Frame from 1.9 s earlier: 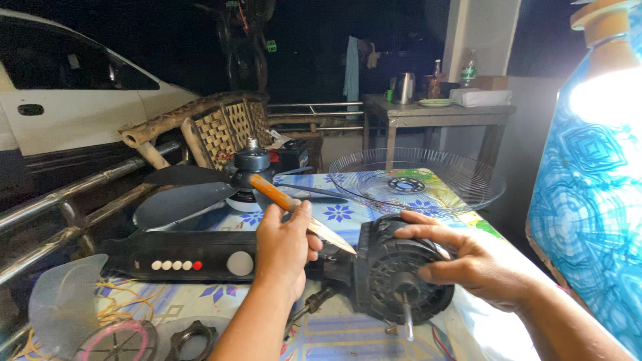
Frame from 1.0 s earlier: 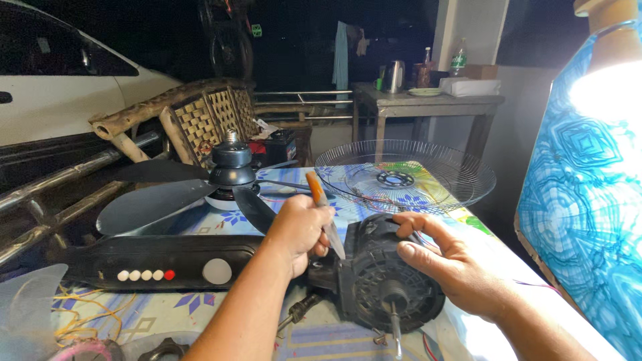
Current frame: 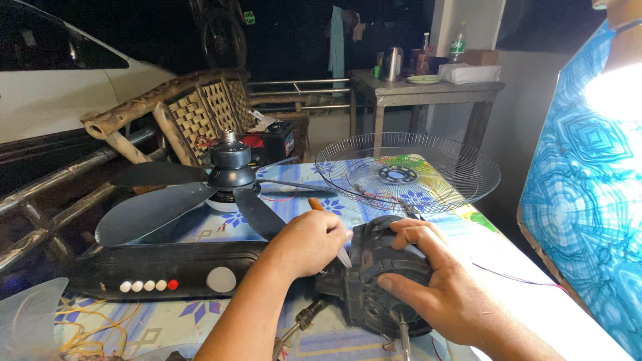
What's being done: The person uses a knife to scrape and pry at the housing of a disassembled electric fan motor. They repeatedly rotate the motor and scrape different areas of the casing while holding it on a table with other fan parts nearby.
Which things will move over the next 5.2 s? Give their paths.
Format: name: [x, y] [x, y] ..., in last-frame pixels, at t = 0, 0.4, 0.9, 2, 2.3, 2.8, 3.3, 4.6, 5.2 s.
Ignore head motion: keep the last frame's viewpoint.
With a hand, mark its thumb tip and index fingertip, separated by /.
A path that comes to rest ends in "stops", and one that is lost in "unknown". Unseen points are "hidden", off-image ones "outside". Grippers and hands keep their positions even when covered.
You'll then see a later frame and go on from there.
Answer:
knife with orange wooden handle: [331, 233] [335, 233] [335, 223] [349, 207] [348, 203] [339, 223] [344, 210] [337, 218] [339, 208]
left hand: [349, 233]/[339, 241] [353, 236]/[340, 243] [346, 218]/[316, 193] [358, 211]/[358, 210] [356, 208]/[359, 202] [346, 225]/[346, 232] [351, 212]/[351, 215] [344, 220]/[345, 226] [346, 212]/[346, 215]

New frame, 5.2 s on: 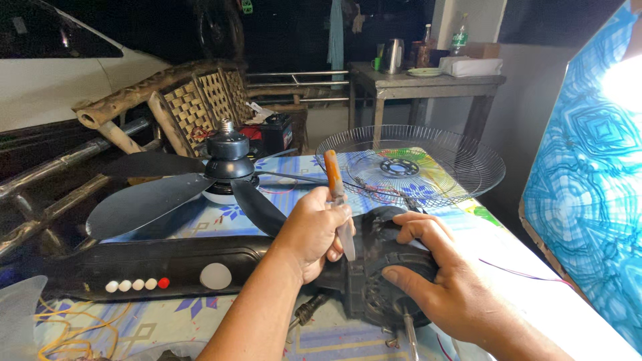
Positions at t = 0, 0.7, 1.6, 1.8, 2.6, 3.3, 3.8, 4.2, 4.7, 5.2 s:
knife with orange wooden handle: [339, 203] [344, 217] [342, 194] [340, 194] [341, 188] [341, 187] [313, 189] [327, 168] [354, 187] [367, 195]
black fan motor housing with attached control column: [388, 266] [389, 267] [390, 264] [390, 264] [390, 263] [391, 264] [393, 261] [397, 262] [406, 274] [406, 265]
left hand: [346, 207]/[346, 210] [350, 221]/[347, 231] [350, 199]/[346, 211] [348, 198]/[344, 211] [349, 198]/[345, 208] [348, 198]/[345, 214] [322, 189]/[322, 203] [340, 173]/[343, 187] [366, 190]/[369, 205] [378, 197]/[377, 214]
right hand: [389, 275]/[401, 246] [392, 277]/[403, 250] [392, 274]/[402, 249] [390, 274]/[401, 247] [390, 273]/[410, 239] [392, 277]/[411, 243] [393, 270]/[414, 238] [415, 281]/[460, 267] [421, 293]/[470, 280] [427, 284]/[436, 257]

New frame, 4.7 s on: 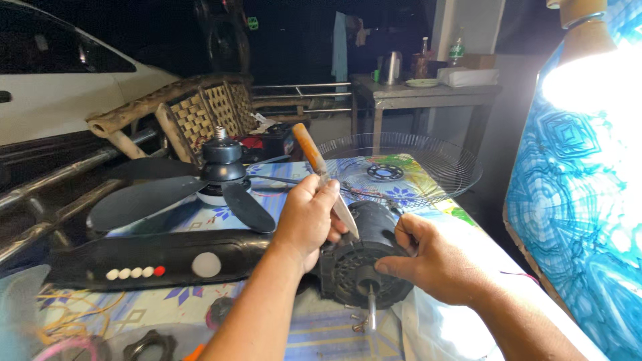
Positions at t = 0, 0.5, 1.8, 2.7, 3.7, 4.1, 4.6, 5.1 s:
knife with orange wooden handle: [325, 179] [338, 187] [340, 187] [332, 174] [338, 171] [327, 210] [331, 219] [331, 218]
black fan motor housing with attached control column: [367, 254] [369, 245] [362, 238] [362, 242] [362, 241] [366, 247] [361, 252] [361, 250]
left hand: [335, 182]/[339, 196] [348, 189]/[347, 204] [349, 193]/[343, 202] [337, 184]/[335, 189] [343, 167]/[349, 180] [338, 218]/[329, 232] [333, 237]/[319, 241] [337, 229]/[322, 238]
right hand: [380, 270]/[421, 258] [387, 263]/[396, 241] [374, 253]/[396, 240] [370, 251]/[390, 232] [378, 259]/[397, 242] [379, 267]/[402, 254] [386, 272]/[407, 261] [382, 267]/[405, 253]

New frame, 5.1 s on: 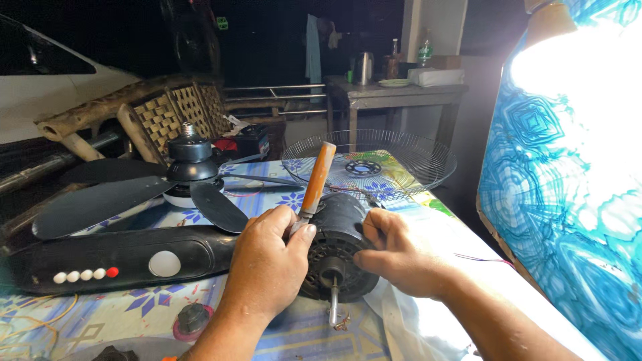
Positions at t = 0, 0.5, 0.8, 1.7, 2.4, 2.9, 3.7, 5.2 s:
knife with orange wooden handle: [305, 214] [358, 189] [377, 202] [399, 212] [392, 205] [385, 212] [392, 201] [390, 199]
black fan motor housing with attached control column: [337, 246] [341, 266] [341, 266] [344, 249] stops
left hand: [311, 225]/[296, 235] [349, 194]/[347, 208] [367, 211]/[362, 224] [338, 234]/[334, 226] [330, 221]/[317, 223] [331, 220]/[316, 224] [334, 220]/[315, 225] [331, 221]/[311, 225]
right hand: [359, 263]/[382, 247] [378, 199]/[365, 202] [377, 200]/[363, 202] [409, 202]/[405, 208] [409, 180]/[392, 200] [391, 196]/[388, 214] [398, 185]/[394, 201] [405, 178]/[389, 196]

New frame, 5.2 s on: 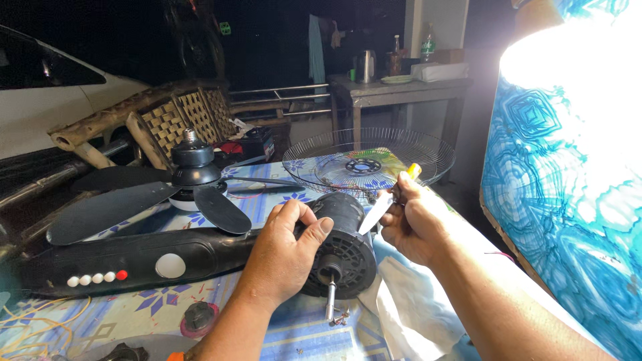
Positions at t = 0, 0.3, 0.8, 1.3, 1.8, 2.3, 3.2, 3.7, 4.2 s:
knife with orange wooden handle: [389, 199] [387, 203] [386, 201] [393, 194] [400, 188] [403, 186] [400, 185] [408, 208] [408, 208]
left hand: [329, 222]/[310, 226] [325, 232]/[308, 227] [329, 230]/[309, 226] [328, 229]/[308, 226] [329, 228]/[310, 226] [329, 229]/[309, 225] [322, 239]/[306, 225] [330, 253]/[318, 215] [315, 222]/[300, 221]
right hand: [404, 177]/[388, 195] [401, 186]/[389, 196] [395, 180]/[389, 191] [403, 171]/[400, 185] [408, 165]/[404, 179] [410, 162]/[407, 176] [410, 163]/[405, 179] [417, 189]/[411, 201] [416, 191]/[412, 199]

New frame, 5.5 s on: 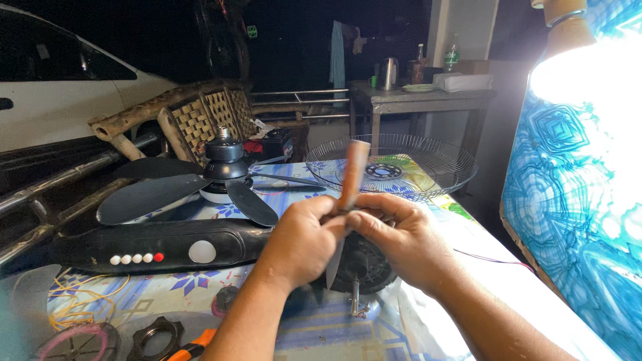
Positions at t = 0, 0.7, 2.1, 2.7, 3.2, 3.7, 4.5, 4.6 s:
knife with orange wooden handle: [345, 211] [288, 227] [272, 211] [274, 210] [274, 202] [275, 211] [265, 203] [265, 201]
black fan motor housing with attached control column: [361, 256] [348, 239] [348, 222] [347, 223] [351, 221] [351, 229] [333, 249] [331, 251]
left hand: [354, 219]/[354, 215] [298, 225]/[298, 233] [273, 201]/[283, 207] [278, 201]/[284, 212] [282, 193]/[286, 201] [279, 198]/[268, 202] [265, 191]/[257, 199] [265, 190]/[256, 197]
right hand: [355, 219]/[349, 209] [368, 216]/[383, 222] [348, 247]/[384, 170] [345, 257]/[378, 176] [347, 236]/[396, 155] [345, 220]/[399, 170] [327, 216]/[387, 201] [327, 214]/[385, 206]

